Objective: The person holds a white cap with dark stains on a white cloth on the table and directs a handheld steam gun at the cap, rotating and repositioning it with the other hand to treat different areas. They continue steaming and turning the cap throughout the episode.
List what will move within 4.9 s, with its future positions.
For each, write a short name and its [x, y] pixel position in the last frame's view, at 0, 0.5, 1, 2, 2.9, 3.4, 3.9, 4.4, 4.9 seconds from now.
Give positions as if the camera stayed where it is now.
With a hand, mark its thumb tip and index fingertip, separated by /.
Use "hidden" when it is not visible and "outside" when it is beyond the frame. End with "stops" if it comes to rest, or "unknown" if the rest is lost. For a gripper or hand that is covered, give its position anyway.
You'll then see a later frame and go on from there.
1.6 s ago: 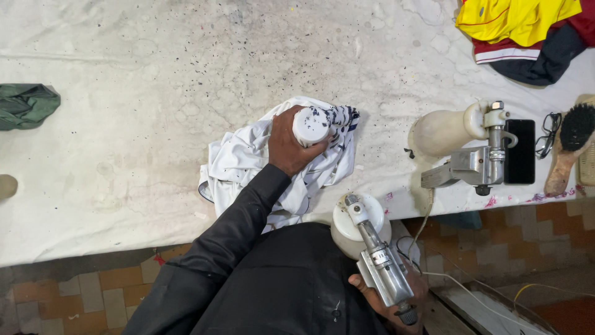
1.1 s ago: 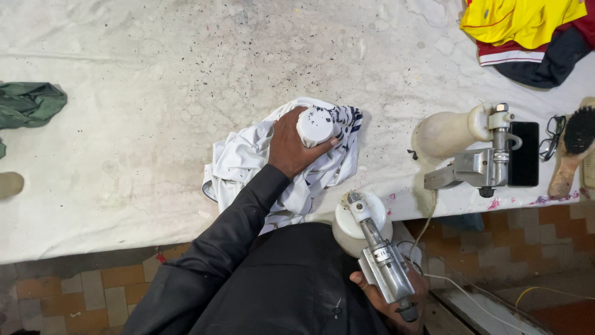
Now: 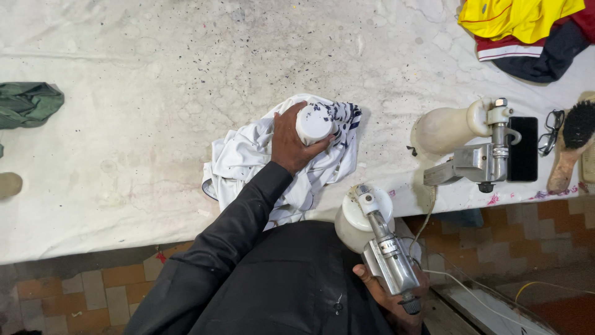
metal spray gun with white bottle: [384, 244] [378, 245] [373, 246] [376, 241] [373, 237] [378, 235] [372, 235] [374, 236] [377, 234]
right hand: [353, 267]/[380, 260] [349, 268]/[378, 253] [348, 269]/[374, 251] [352, 267]/[378, 252] [349, 264]/[378, 243] [351, 260]/[377, 247] [348, 260]/[375, 241] [349, 262]/[377, 243] [353, 261]/[377, 247]

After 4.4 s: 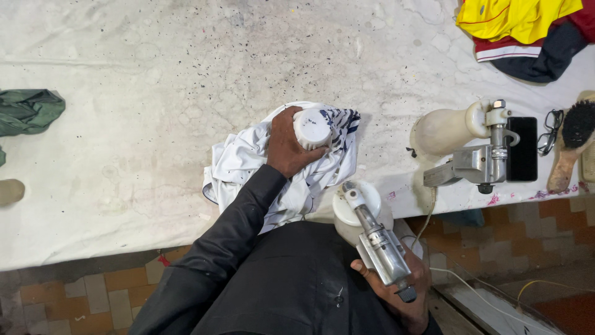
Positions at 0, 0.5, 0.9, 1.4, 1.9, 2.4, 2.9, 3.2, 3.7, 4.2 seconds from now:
left hand: [323, 151]/[301, 110] [333, 153]/[294, 106] [327, 149]/[303, 113] [327, 152]/[301, 114] [327, 152]/[300, 113] [327, 152]/[299, 113] [326, 151]/[299, 112] [326, 151]/[296, 111] [318, 153]/[285, 110] [328, 143]/[297, 107]
right hand: [350, 263]/[377, 244] [354, 263]/[378, 249] [352, 260]/[374, 248] [351, 258]/[374, 240] [351, 259]/[373, 242] [349, 259]/[372, 238] [348, 260]/[369, 240] [349, 257]/[367, 243] [353, 260]/[368, 255] [349, 267]/[374, 246]

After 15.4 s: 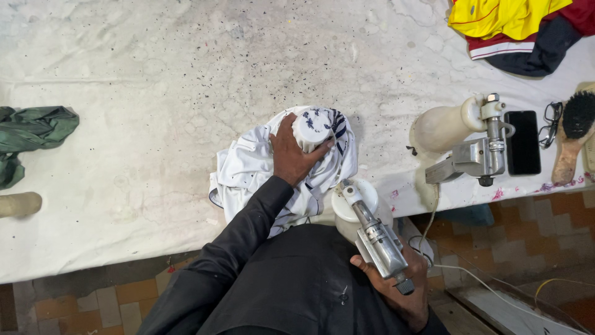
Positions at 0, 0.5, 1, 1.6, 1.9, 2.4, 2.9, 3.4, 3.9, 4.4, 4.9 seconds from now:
right hand: [353, 260]/[377, 244] [356, 258]/[375, 244] [352, 259]/[377, 241] [357, 257]/[367, 247] [354, 254]/[374, 237] [353, 253]/[377, 233] [351, 255]/[374, 233] [351, 252]/[375, 232] [359, 257]/[374, 244] [352, 262]/[380, 233] [359, 260]/[388, 235]

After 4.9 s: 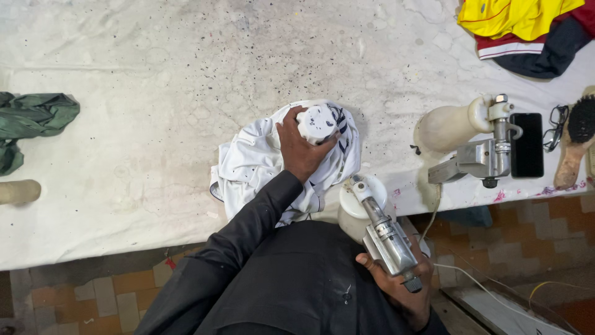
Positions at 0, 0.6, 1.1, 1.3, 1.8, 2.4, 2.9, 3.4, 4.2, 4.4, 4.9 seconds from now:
metal spray gun with white bottle: [382, 230] [380, 228] [379, 226] [375, 226] [374, 226] [377, 225] [378, 226] [375, 226] [372, 227] [376, 225] [409, 223]
left hand: [337, 137]/[302, 109] [334, 141]/[298, 111] [333, 143]/[297, 110] [333, 143]/[297, 110] [333, 143]/[297, 111] [332, 146]/[297, 110] stops
right hand: [358, 258]/[388, 233] [357, 256]/[385, 230] [352, 255]/[382, 227] [352, 254]/[377, 227] [352, 255]/[382, 228] [354, 254]/[381, 228] [353, 256]/[382, 228] [351, 255]/[380, 227] [350, 255]/[379, 224] [350, 254]/[378, 228] [380, 246]/[395, 238]

